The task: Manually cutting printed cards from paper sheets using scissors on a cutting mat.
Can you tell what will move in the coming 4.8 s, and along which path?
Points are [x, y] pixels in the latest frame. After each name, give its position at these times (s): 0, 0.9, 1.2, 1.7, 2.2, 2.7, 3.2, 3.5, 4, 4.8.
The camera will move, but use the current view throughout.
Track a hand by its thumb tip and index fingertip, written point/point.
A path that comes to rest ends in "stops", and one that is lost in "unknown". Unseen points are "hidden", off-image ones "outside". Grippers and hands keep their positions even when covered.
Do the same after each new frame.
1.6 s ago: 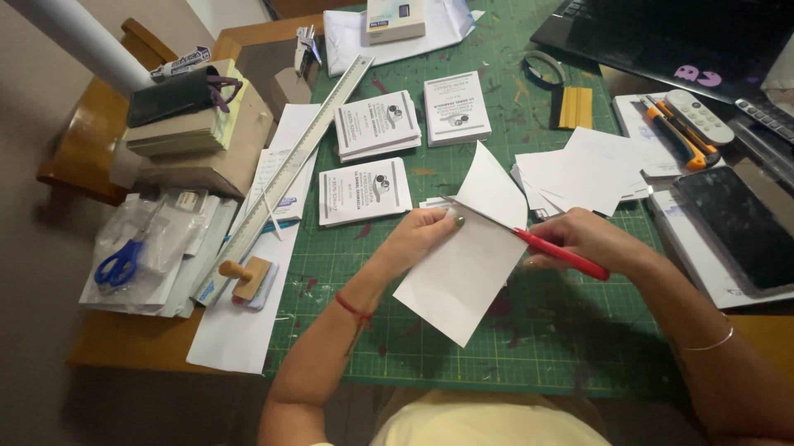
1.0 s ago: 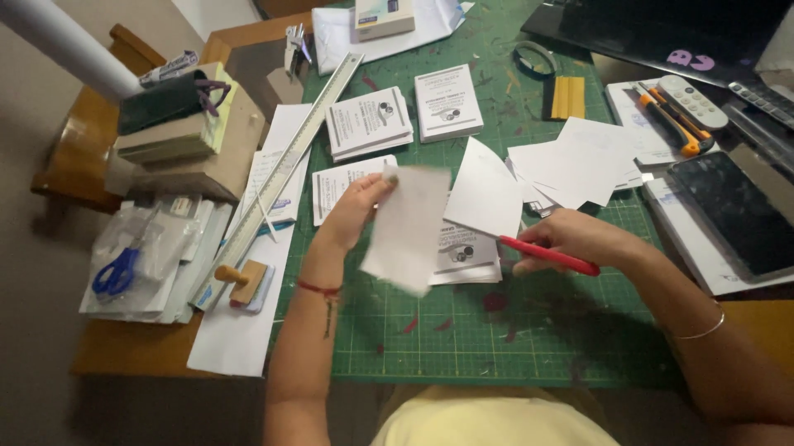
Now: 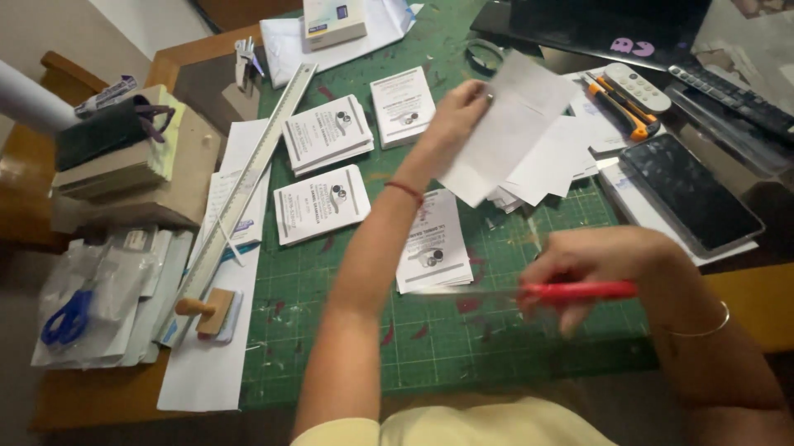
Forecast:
red-handled scissors: [531, 292] [661, 135] [667, 133] [663, 124] [631, 116] [630, 115] [622, 117] [621, 119] [614, 119] [626, 113]
pile of blank white cards: [550, 164] [532, 159] [534, 160] [534, 158] [533, 161] [540, 158] [539, 160] [540, 161] [538, 160] [519, 166]
left hand: [491, 97]/[498, 97] [579, 184]/[555, 111] [556, 196]/[558, 116] [574, 191]/[574, 104] [559, 191]/[544, 117] [578, 185]/[556, 120] [575, 185]/[554, 118] [531, 208]/[514, 131] [531, 208]/[518, 135] [459, 241]/[457, 170]
right hand: [569, 338]/[536, 322] [632, 184]/[610, 165] [642, 181]/[615, 161] [638, 174]/[613, 144] [594, 122]/[599, 114] [593, 118]/[606, 112] [585, 126]/[596, 116] [582, 125]/[597, 120] [575, 126]/[591, 121] [584, 122]/[602, 100]

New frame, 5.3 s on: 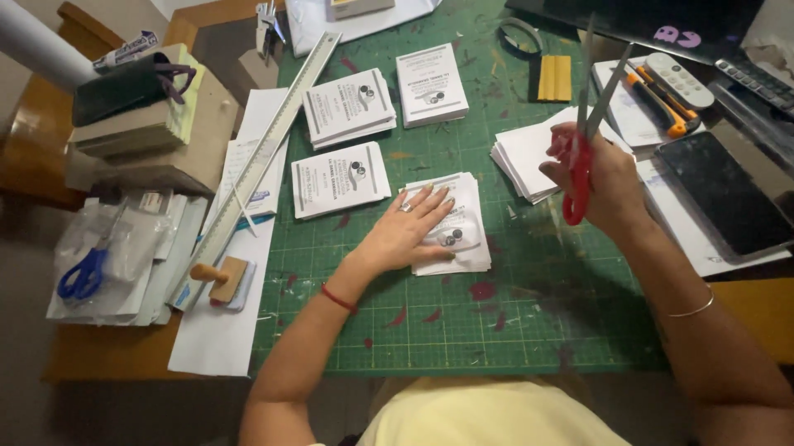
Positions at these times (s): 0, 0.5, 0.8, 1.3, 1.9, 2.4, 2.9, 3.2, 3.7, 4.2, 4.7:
red-handled scissors: [582, 142] [520, 189] [525, 190] [509, 234] [529, 225] [577, 170] [525, 217] [515, 223] [503, 225] stops
white printed paper sheet: [449, 225] [468, 219] [458, 221] [449, 297] [424, 312] [397, 293] [338, 202] [375, 226] [374, 222] [389, 216] [379, 223]
left hand: [451, 259]/[453, 203] [436, 206]/[437, 184] [410, 185]/[403, 155] [434, 204]/[395, 176] [440, 238]/[440, 231] [406, 208]/[425, 198] [382, 192]/[380, 136] [397, 212]/[407, 153] [402, 225]/[406, 154] stops
right hand: [542, 170]/[554, 131] [499, 211]/[500, 180] [500, 221]/[503, 205] [493, 254]/[495, 250] [510, 247]/[510, 242] [557, 207]/[544, 182] [518, 247]/[510, 228] [512, 258]/[517, 240] [500, 259]/[506, 244] [501, 257]/[504, 243] [505, 250]/[503, 238]

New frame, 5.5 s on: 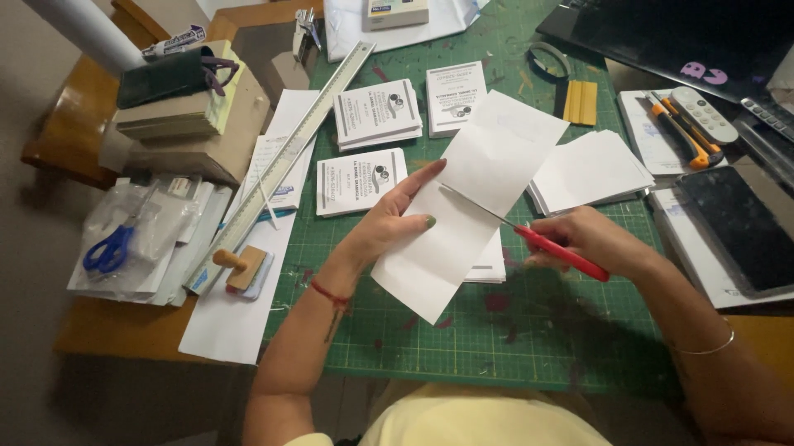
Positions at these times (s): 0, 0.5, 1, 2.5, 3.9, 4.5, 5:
red-handled scissors: [524, 232] [522, 233] [521, 234] [523, 235] [527, 202] outside outside
white printed paper sheet: [469, 206] [470, 211] [457, 226] [454, 226] [483, 219] [554, 151] [587, 170]
left hand: [426, 230]/[437, 164] [433, 227]/[449, 164] [433, 222]/[445, 173] [427, 222]/[441, 171] [463, 218]/[437, 162] [537, 117]/[541, 86] [576, 133]/[601, 103]
right hand: [529, 263]/[528, 255] [527, 260]/[523, 255] [526, 262]/[528, 258] [534, 264]/[528, 252] [509, 237]/[514, 223] [708, 139]/[726, 123] [708, 145]/[728, 123]

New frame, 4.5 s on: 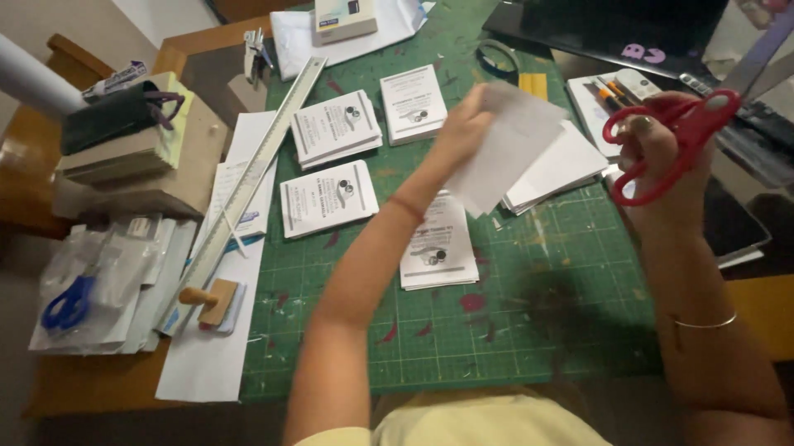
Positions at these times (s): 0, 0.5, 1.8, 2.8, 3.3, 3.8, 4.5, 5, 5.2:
red-handled scissors: [713, 107] [712, 108] [560, 154] [506, 200] [480, 249] [519, 208] [539, 189] [512, 222] [494, 227]
white printed paper sheet: [506, 146] [542, 160] hidden hidden hidden hidden hidden hidden hidden
white printed paper sheet: [440, 242] [440, 242] [432, 240] [440, 207] [437, 231] [440, 215] [414, 237] [388, 170] [413, 175]
left hand: [485, 115]/[485, 84] [526, 126]/[545, 94] [441, 274]/[440, 218] [390, 198]/[357, 157] [424, 221]/[418, 208] [393, 220]/[402, 215] [371, 226]/[404, 214] [347, 200]/[355, 155] [367, 209]/[377, 161]
right hand: [637, 123]/[651, 105] [636, 129]/[652, 106] [524, 179]/[523, 162] [483, 230]/[481, 206] [483, 261]/[467, 247] [506, 223]/[501, 202] [526, 215]/[522, 186] [508, 254]/[498, 234] [493, 263]/[494, 244]

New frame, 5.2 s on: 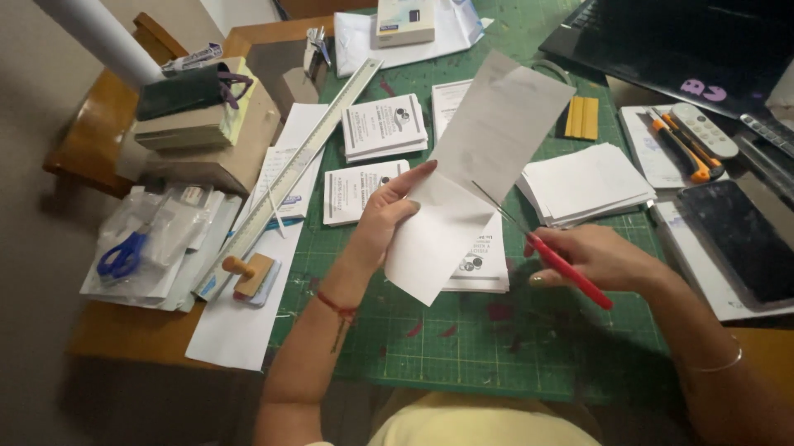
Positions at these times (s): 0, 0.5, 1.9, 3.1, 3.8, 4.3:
white printed paper sheet: [471, 180] [489, 197] [484, 200] [465, 226] [462, 240] [456, 238]
left hand: [418, 207]/[435, 163] [429, 224]/[450, 178] [428, 224]/[448, 177] [435, 232]/[450, 173] [442, 244]/[457, 181] [435, 233]/[450, 169]

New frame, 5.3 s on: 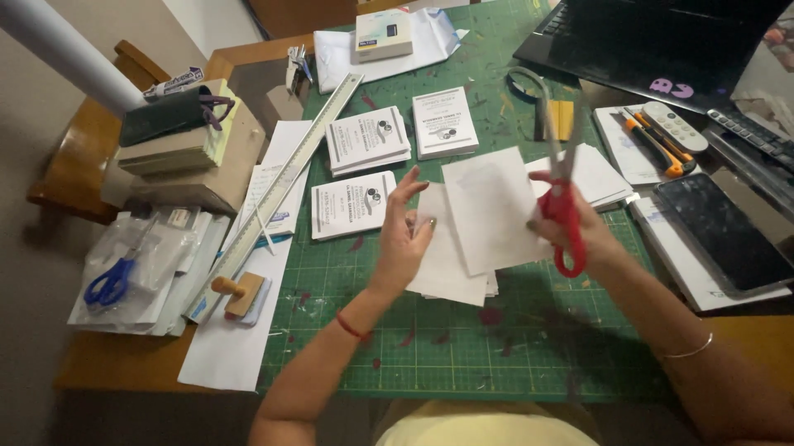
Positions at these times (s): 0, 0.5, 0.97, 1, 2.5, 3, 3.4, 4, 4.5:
red-handled scissors: [561, 192] [527, 207] [549, 198] [549, 198] [673, 150] [642, 159] [549, 203] [522, 246] [588, 195]
white printed paper sheet: [478, 223] [478, 234] [498, 204] [497, 203] hidden hidden hidden hidden hidden
white printed paper sheet: [469, 264] [469, 264] [469, 264] [469, 264] [467, 246] [464, 244] [488, 211] [452, 243] [442, 222]
left hand: [426, 228]/[424, 186] [446, 233]/[424, 187] [461, 233]/[471, 222] [459, 231]/[468, 219] [465, 293]/[472, 225] [472, 261]/[473, 223] [445, 206]/[429, 179] [448, 233]/[458, 224] [393, 201]/[381, 197]
right hand: [529, 222]/[529, 181] [496, 241]/[497, 228] [513, 222]/[514, 208] [512, 223]/[511, 209] [618, 167]/[621, 151] [595, 178]/[593, 163] [519, 233]/[523, 204] [517, 265]/[514, 250] [559, 215]/[554, 193]

